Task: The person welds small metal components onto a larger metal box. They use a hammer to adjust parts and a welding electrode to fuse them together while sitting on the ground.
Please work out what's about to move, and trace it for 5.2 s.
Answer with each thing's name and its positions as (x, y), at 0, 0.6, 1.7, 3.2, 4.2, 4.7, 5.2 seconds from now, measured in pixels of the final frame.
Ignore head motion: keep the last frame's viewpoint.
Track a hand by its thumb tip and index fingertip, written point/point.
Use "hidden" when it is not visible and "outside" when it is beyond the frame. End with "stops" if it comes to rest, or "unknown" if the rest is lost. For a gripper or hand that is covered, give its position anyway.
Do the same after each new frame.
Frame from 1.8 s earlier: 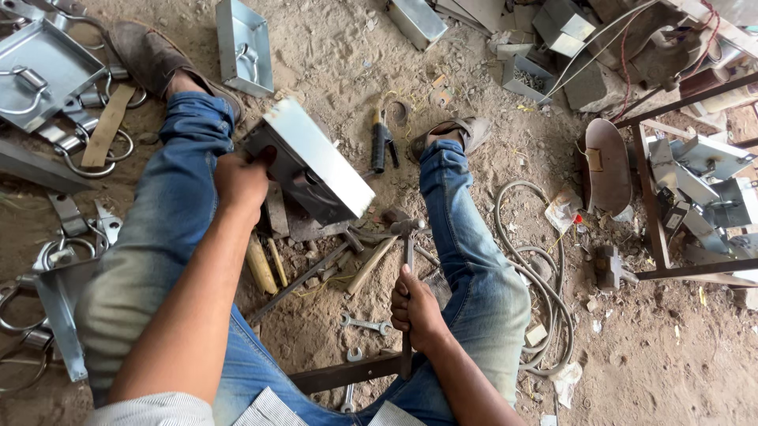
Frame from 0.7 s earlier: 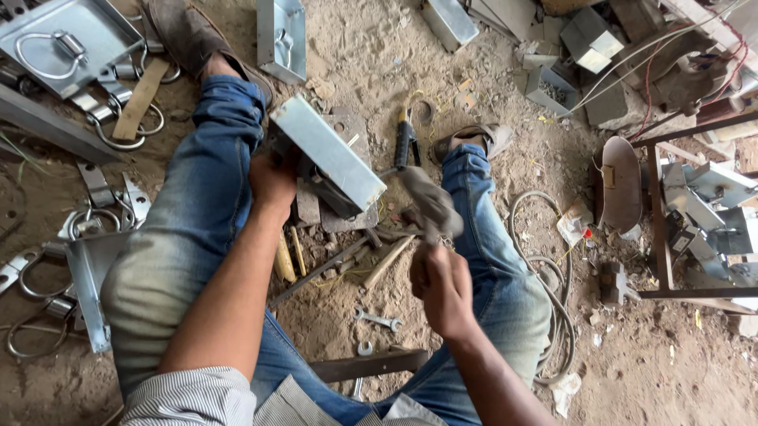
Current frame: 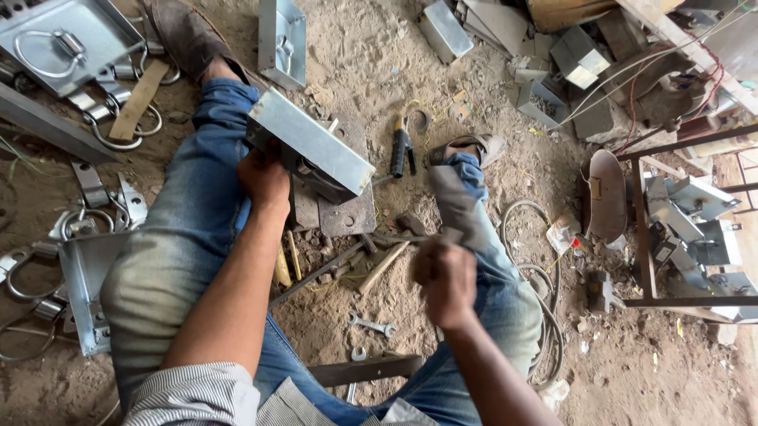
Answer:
galvanized metal box with welded latch: (311, 146) (312, 146) (315, 151) (309, 175) (368, 221) (368, 176) (361, 175)
metal-handled hammer: (451, 231) (399, 221) (442, 209) (407, 303) (388, 323) stops
left hand: (275, 140)/(284, 149) (267, 141)/(280, 159) (278, 140)/(280, 149) (293, 153)/(299, 148) (339, 178)/(348, 188) (275, 135)/(273, 144) (317, 187)/(309, 197)
right hand: (454, 251)/(422, 272) (408, 234)/(400, 253) (451, 235)/(425, 253) (413, 284)/(406, 291) (399, 291)/(407, 233) (353, 234)/(425, 187) (345, 269)/(429, 198)

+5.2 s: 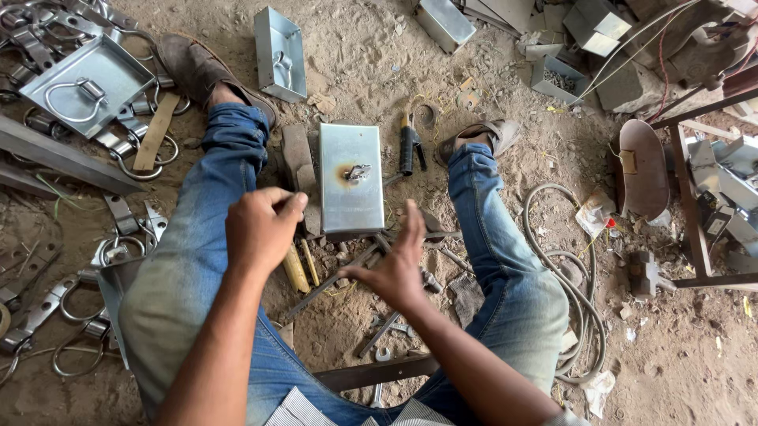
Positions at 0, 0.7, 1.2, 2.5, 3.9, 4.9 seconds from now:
small metal plate with a hole: hidden (286, 245) (285, 212) hidden hidden (343, 209)
left hand: (302, 197)/(296, 207) (281, 231)/(278, 201) (285, 211)/(266, 190) (270, 202)/(275, 197) (289, 196)/(292, 193) (329, 218)/(331, 218)
right hand: (340, 273)/(413, 197) (418, 238)/(419, 228) (394, 262)/(391, 255) (353, 267)/(347, 258) (339, 293)/(350, 290) (390, 245)/(393, 230)

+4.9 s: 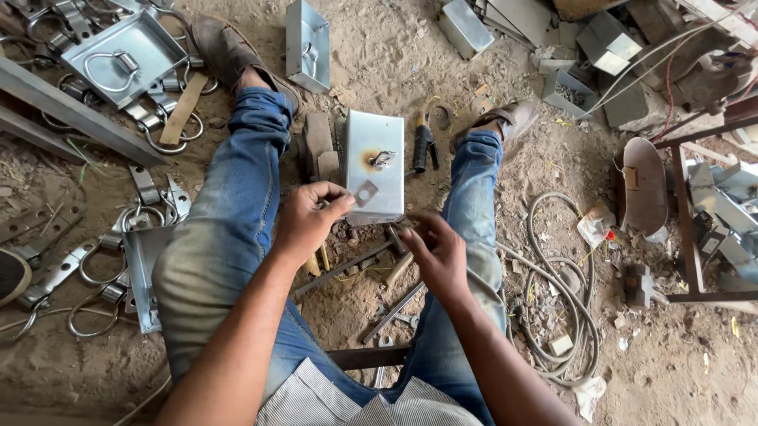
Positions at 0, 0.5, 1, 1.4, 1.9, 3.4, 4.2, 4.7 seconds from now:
small metal plate with a hole: (365, 193) (342, 190) (333, 179) (338, 174) (329, 165) (328, 170) (329, 179) (333, 183)
left hand: (352, 199)/(352, 200) (331, 192)/(329, 192) (328, 177)/(326, 175) (334, 182)/(332, 179) (324, 175)/(322, 169) (323, 170)/(318, 164) (327, 183)/(324, 177) (323, 183)/(322, 178)
right hand: (407, 230)/(410, 218) (392, 261)/(393, 259) (443, 251)/(437, 253) (548, 322)/(542, 326) (477, 401)/(483, 391) (484, 378)/(481, 375) (443, 309)/(438, 307) (469, 330)/(462, 329)

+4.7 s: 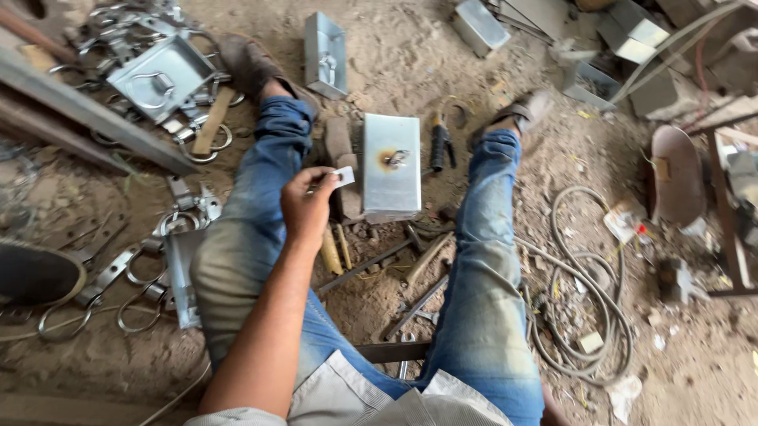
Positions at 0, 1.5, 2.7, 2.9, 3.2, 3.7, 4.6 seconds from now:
small metal plate with a hole: (343, 176) (329, 175) (319, 185) (320, 190) (326, 192) (308, 192) hidden
black and yellow welding electrode holder: (439, 142) (439, 142) (434, 136) (432, 133) (443, 146) (489, 167) (443, 269)
left hand: (334, 176)/(333, 172) (321, 170)/(320, 171) (308, 178)/(314, 179) (310, 179)/(315, 182) (315, 180)/(319, 183) (293, 176)/(301, 184) (433, 291)/(433, 293)
right hand: (490, 321)/(483, 319) (521, 358)/(513, 352) (426, 155)/(447, 133) (419, 152)/(443, 132) (437, 149)/(455, 142) (482, 206)/(483, 189) (432, 296)/(431, 272)

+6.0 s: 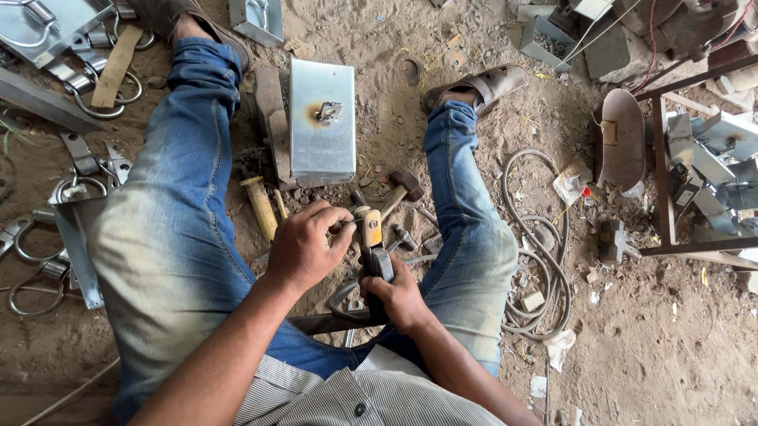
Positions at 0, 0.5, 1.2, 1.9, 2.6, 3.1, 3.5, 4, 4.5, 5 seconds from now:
small metal plate with a hole: hidden hidden hidden hidden (300, 205) (285, 198) (280, 179) (294, 155) (294, 163) (293, 154)
black and yellow welding electrode holder: (374, 258) (377, 257) (377, 259) (378, 258) (387, 247) (382, 239) (378, 239) (376, 237) (364, 237) (362, 205)
left hand: (352, 227)/(346, 220) (360, 232)/(351, 210) (352, 226)/(351, 216) (351, 228)/(348, 212) (304, 205)/(297, 164) (274, 179)/(278, 181) (265, 169)/(269, 170) (284, 151)/(283, 145) (285, 152)/(285, 155) (280, 148)/(279, 141)
right hand: (364, 283)/(365, 270) (367, 280)/(366, 266) (365, 281)/(365, 272) (367, 280)/(366, 273) (386, 264)/(378, 249) (381, 255)/(373, 238) (377, 254)/(369, 233) (370, 259)/(365, 232) (357, 265)/(356, 235) (346, 233)/(372, 198)

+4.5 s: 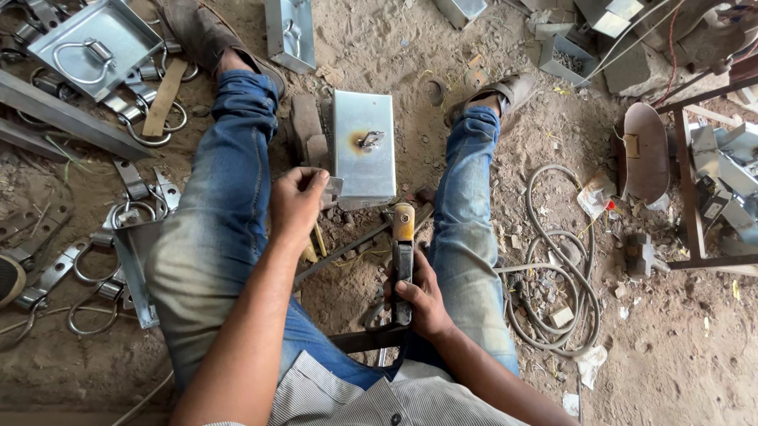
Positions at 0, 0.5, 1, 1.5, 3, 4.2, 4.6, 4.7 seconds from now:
black and yellow welding electrode holder: (404, 258) (404, 228) (386, 222) (387, 223) (388, 220) (378, 216) stops
right hand: (400, 287)/(394, 256) (392, 257)/(411, 221) (372, 246)/(397, 211) (373, 245)/(396, 212) (374, 244)/(399, 212) (363, 243)/(389, 212) stops

